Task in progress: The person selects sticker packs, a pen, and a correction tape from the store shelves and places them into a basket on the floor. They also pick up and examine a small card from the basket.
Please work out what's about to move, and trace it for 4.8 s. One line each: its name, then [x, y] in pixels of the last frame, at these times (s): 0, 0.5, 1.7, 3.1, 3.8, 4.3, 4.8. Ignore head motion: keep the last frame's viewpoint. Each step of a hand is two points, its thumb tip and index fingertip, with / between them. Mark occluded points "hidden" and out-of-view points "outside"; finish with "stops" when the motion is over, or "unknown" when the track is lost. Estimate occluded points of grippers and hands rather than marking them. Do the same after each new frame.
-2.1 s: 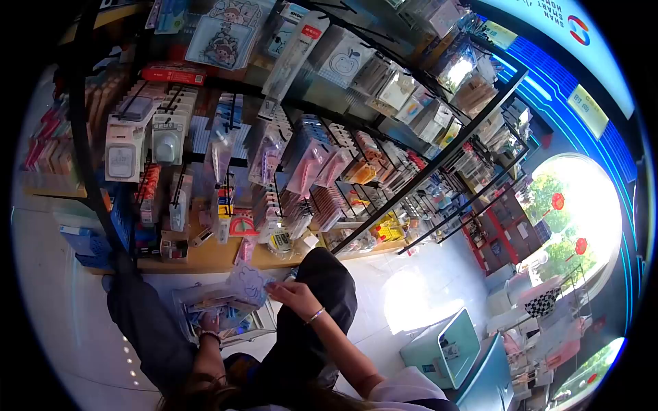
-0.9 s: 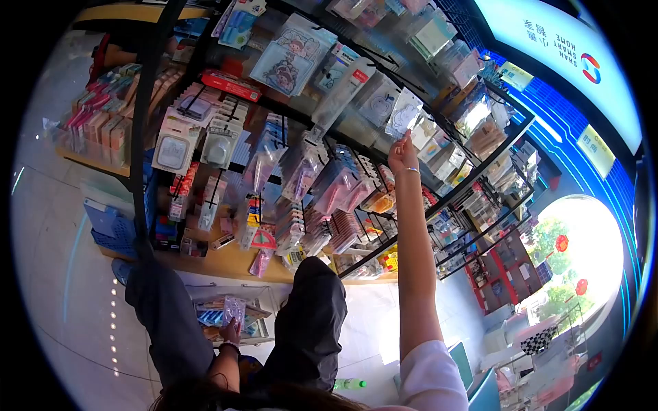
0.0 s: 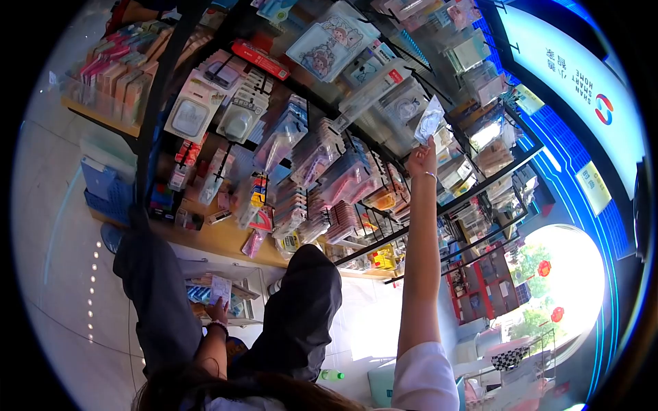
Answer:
small white cartoon sticker pack: [430, 120] [428, 120] [427, 118] [421, 108] hidden hidden [416, 109]
small white line-art sticker pack: [221, 291] [221, 290] [222, 290] [222, 291] [241, 274] [261, 257] [363, 176]
right hand: [431, 132]/[429, 137] [431, 134]/[428, 136] [432, 131]/[429, 135] [423, 120]/[422, 118] unknown

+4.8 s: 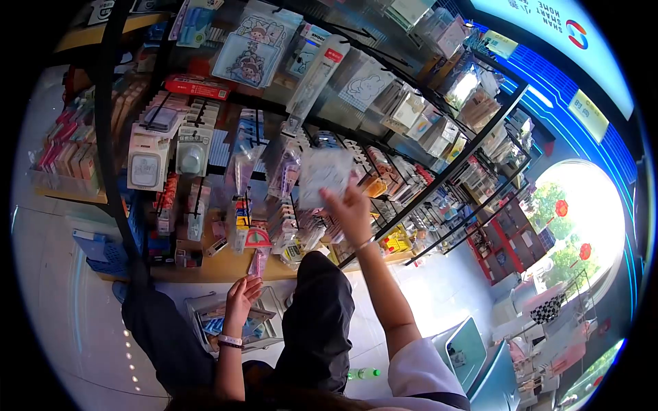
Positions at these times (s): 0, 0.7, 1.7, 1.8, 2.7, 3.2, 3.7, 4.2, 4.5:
small white line-art sticker pack: [325, 177] [384, 89] [386, 86] [385, 87] [364, 86] hidden hidden hidden hidden
left hand: [245, 280]/[252, 276] [249, 325]/[248, 325] [248, 328]/[247, 330] [248, 328]/[248, 330] [247, 330]/[247, 332] [238, 333]/[233, 332] [232, 334]/[232, 334] stops
right hand: [327, 193]/[326, 189] [390, 95]/[380, 103] [393, 95]/[386, 95] [392, 95]/[385, 94] [363, 99]/[357, 102] [261, 288]/[259, 290] [237, 336]/[240, 335] [240, 332]/[235, 329] [238, 333]/[235, 331]

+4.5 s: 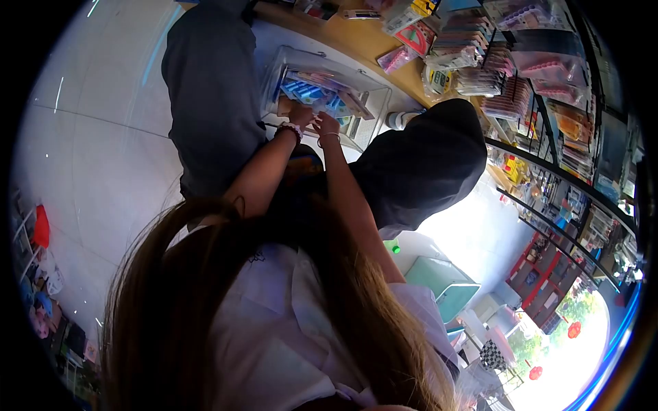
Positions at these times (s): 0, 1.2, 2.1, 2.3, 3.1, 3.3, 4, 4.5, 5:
pale cartoon pack in clear wrapper: [320, 106] [368, 51] hidden hidden hidden hidden hidden hidden hidden
left hand: [312, 106]/[312, 108] [347, 66]/[345, 64] unknown
right hand: [319, 111]/[317, 108] [370, 80]/[364, 83] unknown

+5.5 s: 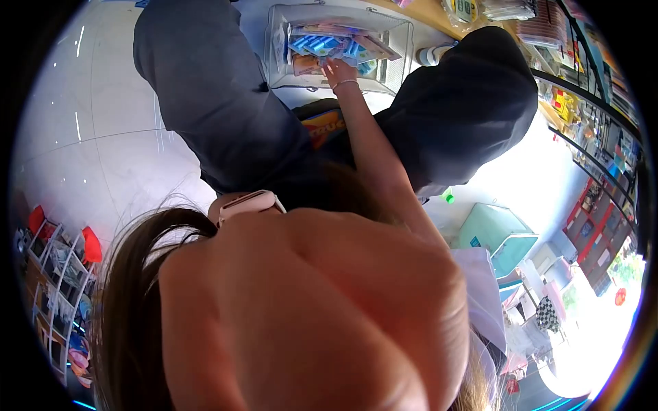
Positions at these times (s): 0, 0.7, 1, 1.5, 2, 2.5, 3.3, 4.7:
blue cartoon pack with pink characters: [339, 55] [350, 53] [390, 12] outside outside outside hidden hidden
left hand: outside [337, 30]/[323, 21] [361, 24]/[360, 23] outside outside outside unknown
right hand: [342, 55]/[337, 52] [355, 76]/[350, 73] [400, 56]/[393, 44] [425, 36]/[425, 24] [415, 32]/[417, 26] [450, 12]/[452, 3] unknown

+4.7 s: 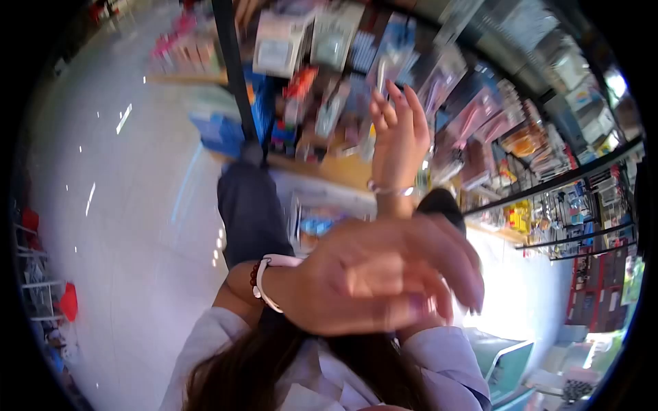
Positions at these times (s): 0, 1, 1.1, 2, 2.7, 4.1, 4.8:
blue cartoon sticker pack: hidden [325, 213] [322, 215] [340, 188] [390, 9] outside hidden
left hand: [433, 372]/[480, 361] [314, 187]/[315, 183] [314, 196]/[316, 195] [334, 203]/[333, 202] [343, 48]/[351, 37] outside [346, 197]/[348, 192]
right hand: [399, 110]/[400, 96] [328, 212]/[325, 210] [331, 212]/[329, 211] [347, 204]/[343, 205] [436, 60]/[416, 60] outside [387, 144]/[377, 147]

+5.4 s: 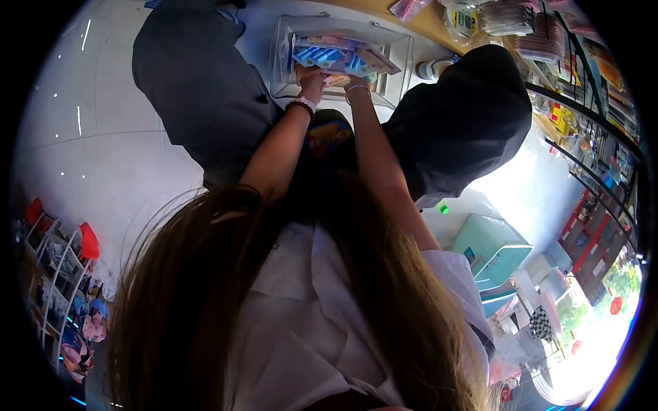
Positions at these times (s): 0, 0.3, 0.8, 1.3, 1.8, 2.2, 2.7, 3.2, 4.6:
pink cartoon sticker pack: [334, 73] [336, 71] [338, 68] [336, 74] [367, 3] outside hidden hidden hidden
left hand: [324, 70]/[324, 65] [329, 65]/[328, 66] [332, 69]/[333, 65] [331, 72]/[331, 70] [348, 40]/[349, 36] outside unknown
right hand: [343, 71]/[352, 65] [342, 66]/[342, 64] [342, 63]/[338, 63] [338, 79]/[335, 76] [379, 55]/[384, 54] outside unknown

